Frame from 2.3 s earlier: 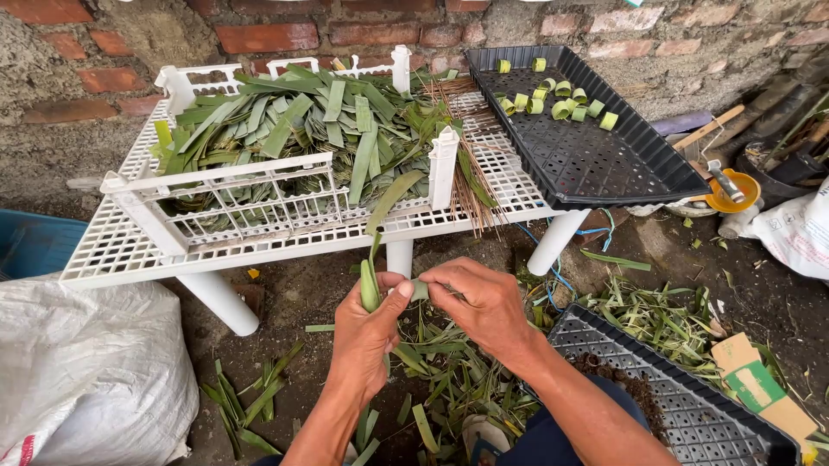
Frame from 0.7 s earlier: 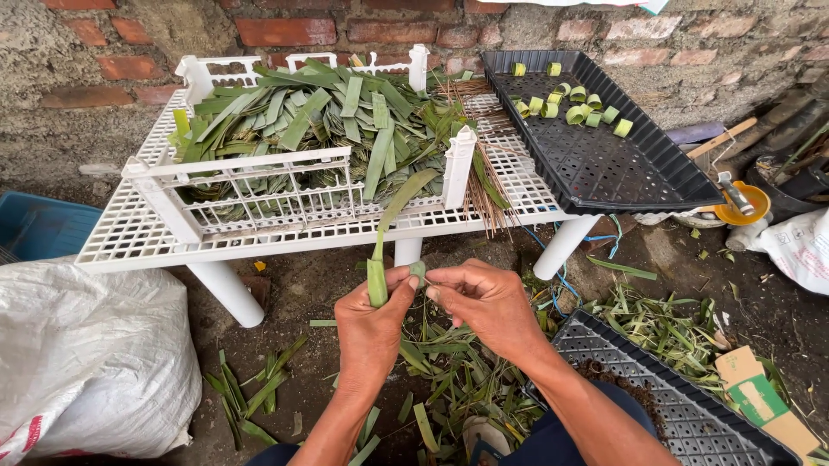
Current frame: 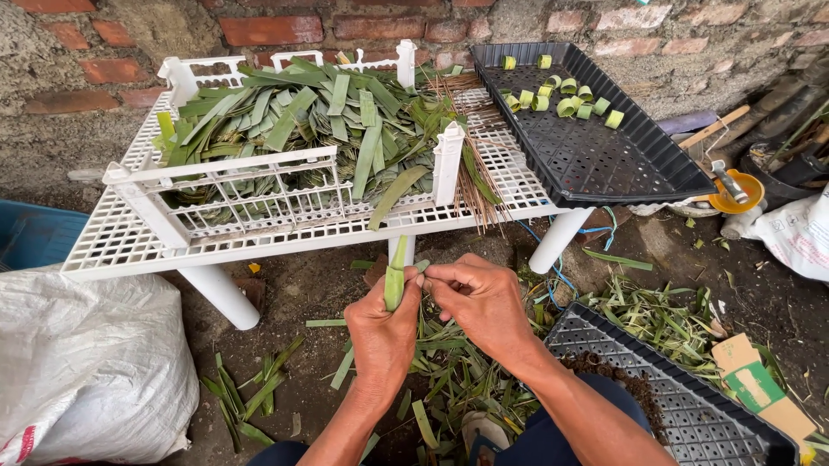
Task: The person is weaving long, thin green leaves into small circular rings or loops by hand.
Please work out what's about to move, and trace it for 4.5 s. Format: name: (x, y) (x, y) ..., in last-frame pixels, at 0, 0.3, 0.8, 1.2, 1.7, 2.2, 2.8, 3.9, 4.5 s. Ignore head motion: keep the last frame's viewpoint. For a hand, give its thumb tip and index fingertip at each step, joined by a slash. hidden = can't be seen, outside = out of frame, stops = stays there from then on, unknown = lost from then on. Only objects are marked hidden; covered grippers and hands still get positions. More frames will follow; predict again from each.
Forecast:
gray-green leaf strip: (421, 267) (418, 269) (424, 282) (424, 286) (424, 286) (424, 270) (408, 269) (587, 117) (587, 117)
light green leaf strip: (394, 289) (380, 282) (382, 283) (387, 284) (387, 286) (411, 281) (371, 272) (410, 270) (440, 283)
light green leaf strip: (399, 258) (381, 249) (388, 247) (394, 248) (394, 250) (418, 253) (366, 244) (404, 238) (423, 258)
left hand: (418, 284)/(420, 271) (415, 280)/(420, 271) (417, 295)/(424, 282) (419, 295)/(426, 286) (421, 297)/(427, 290) (418, 295)/(421, 285) (404, 275)/(414, 269) (416, 273)/(426, 239) (448, 278)/(456, 276)
right hand: (429, 283)/(422, 273) (432, 281)/(430, 281) (440, 286)/(432, 284) (441, 287)/(433, 287) (438, 283)/(434, 286) (434, 287)/(428, 281) (445, 266)/(437, 263) (533, 212)/(545, 188) (460, 246)/(457, 239)

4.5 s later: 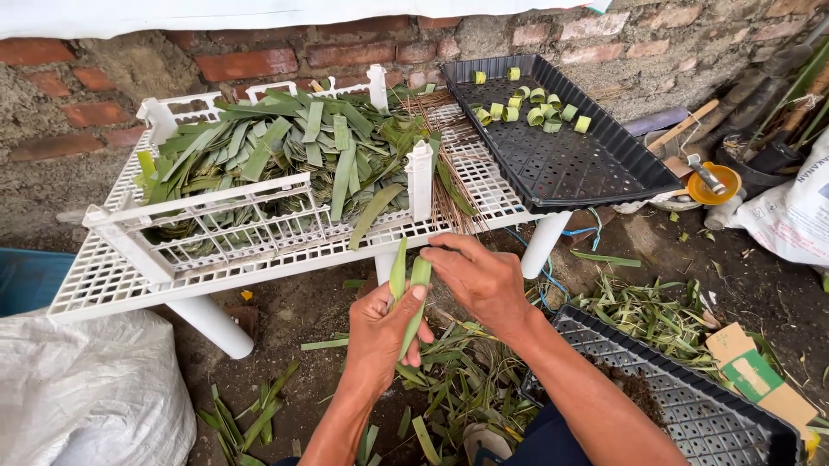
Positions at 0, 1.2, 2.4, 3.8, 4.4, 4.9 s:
light green leaf strip: (416, 298) (409, 290) (400, 291) (405, 277) (399, 285) (399, 292)
light green leaf strip: (398, 274) (368, 275) (354, 283) (394, 280) (369, 278) (356, 277)
left hand: (423, 292)/(432, 290) (396, 284)/(406, 272) (396, 292)/(400, 281) (398, 299)/(404, 295) (395, 294)/(400, 287) (397, 300)/(405, 293)
right hand: (433, 260)/(428, 253) (411, 289)/(408, 271) (429, 266)/(404, 266) (416, 294)/(411, 283) (414, 300)/(410, 298) (414, 288)/(409, 292)

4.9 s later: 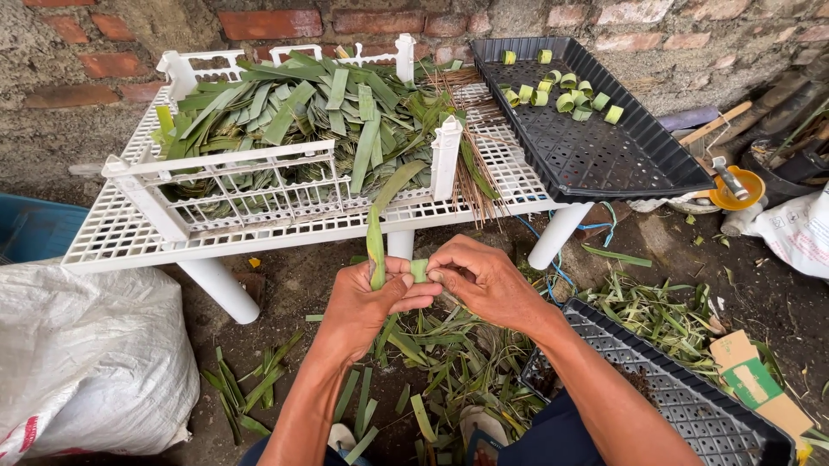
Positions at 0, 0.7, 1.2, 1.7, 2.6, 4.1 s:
light green leaf strip: (418, 271) (420, 273) (420, 265) (413, 255) (431, 248) (599, 119)
light green leaf strip: (376, 251) (379, 250) (385, 249) (371, 244) (378, 242) (438, 248)
left hand: (416, 278)/(424, 272) (418, 281)/(427, 273) (420, 280)/(427, 271) (408, 266)/(417, 258) (424, 261)/(430, 244) (415, 260)/(427, 254)
right hand: (435, 268)/(429, 271) (436, 267)/(426, 271) (434, 271)/(424, 265) (433, 255)/(426, 256) (439, 250)/(442, 261) (439, 239)/(435, 230)

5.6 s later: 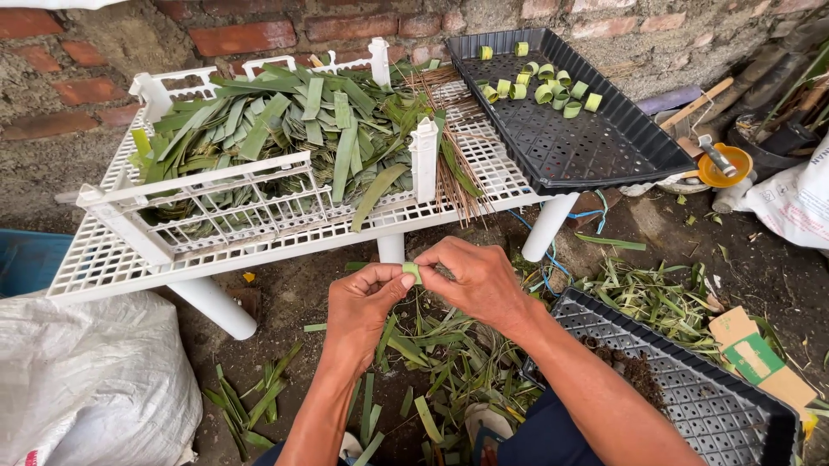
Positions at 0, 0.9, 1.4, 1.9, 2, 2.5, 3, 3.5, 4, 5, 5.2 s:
light green leaf strip: (412, 273) (396, 260) (397, 258) (403, 254) (403, 255) (391, 259) (395, 267) (397, 272) (394, 265) (385, 249) (387, 247)
left hand: (419, 275)/(413, 272) (394, 263)/(394, 251) (395, 265)/(398, 252) (399, 269)/(406, 255) (393, 262)/(407, 252) (383, 268)/(393, 255) (390, 278)/(397, 270) (394, 280)/(402, 274) (387, 278)/(397, 267) (388, 262)/(382, 258) (393, 260)/(390, 254)
right hand: (421, 266)/(420, 268) (436, 258)/(415, 239) (413, 275)/(404, 268) (412, 273)/(404, 273) (415, 275)/(403, 261) (406, 268)/(397, 258) (412, 264)/(400, 268) (409, 267)/(402, 269) (406, 262)/(397, 261) (402, 254)/(395, 246) (402, 252)/(398, 248)

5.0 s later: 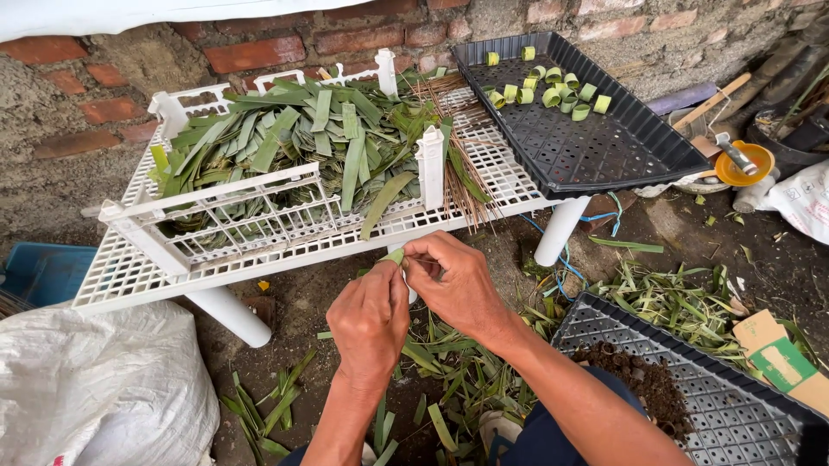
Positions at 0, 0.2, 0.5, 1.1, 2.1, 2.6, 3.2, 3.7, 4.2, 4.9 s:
light green leaf strip: (394, 258) (396, 256) (395, 249) (388, 227) hidden hidden hidden hidden hidden hidden
tapered green leaf strip: hidden hidden hidden hidden hidden hidden hidden (203, 101) (178, 65) (355, 147)
wide gray-green leaf strip: hidden hidden hidden hidden hidden hidden hidden (180, 124) (164, 103) (323, 196)
left hand: (397, 270)/(391, 266) (403, 268)/(399, 263) (397, 264)/(406, 257) (391, 241)/(392, 231) (175, 193)/(196, 200) (208, 149)/(202, 153) (191, 140)/(200, 148) (185, 115)/(182, 118) (163, 89)/(159, 90) (314, 169)/(319, 155)
right hand: (412, 262)/(405, 254) (410, 260)/(407, 256) (414, 253)/(407, 249) (422, 231)/(419, 231) (554, 190)/(544, 185) (557, 214)/(543, 211) (542, 236)/(531, 225) (533, 243)/(522, 231) (529, 248)/(517, 232) (452, 213)/(443, 211)

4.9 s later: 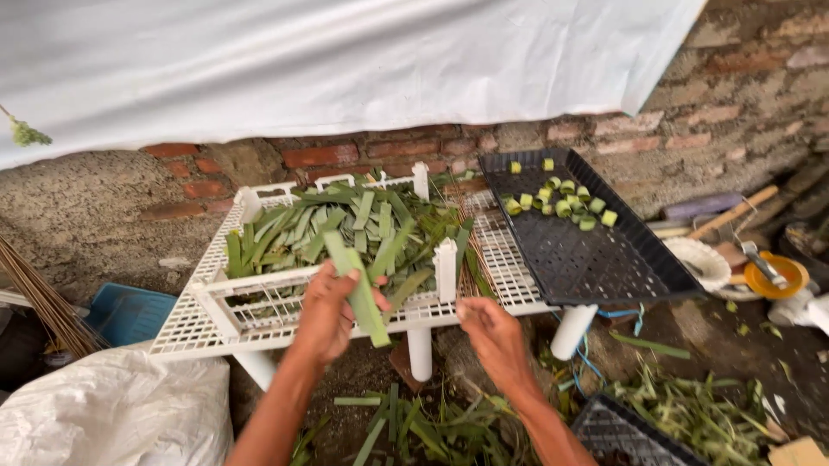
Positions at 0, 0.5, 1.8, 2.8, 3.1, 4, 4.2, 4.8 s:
tapered green leaf strip: (389, 252) (472, 312) (420, 348) (430, 371) (432, 371) (422, 365) (417, 359) (419, 353)
wide gray-green leaf strip: (359, 289) (408, 370) (384, 381) (393, 373) (394, 370) (378, 363) stops
left hand: (355, 268)/(360, 256) (412, 350)/(417, 341) (420, 367)/(419, 373) (419, 368)/(427, 360) (421, 369)/(432, 363) (422, 366)/(419, 369) (416, 363)/(416, 356) (420, 360)/(415, 346)
right hand: (463, 311)/(457, 306) (481, 309)/(474, 318) (440, 334)/(443, 309) (436, 369)/(432, 357) (441, 368)/(431, 357) (439, 361)/(429, 339) (453, 358)/(434, 330) (435, 374)/(431, 358)

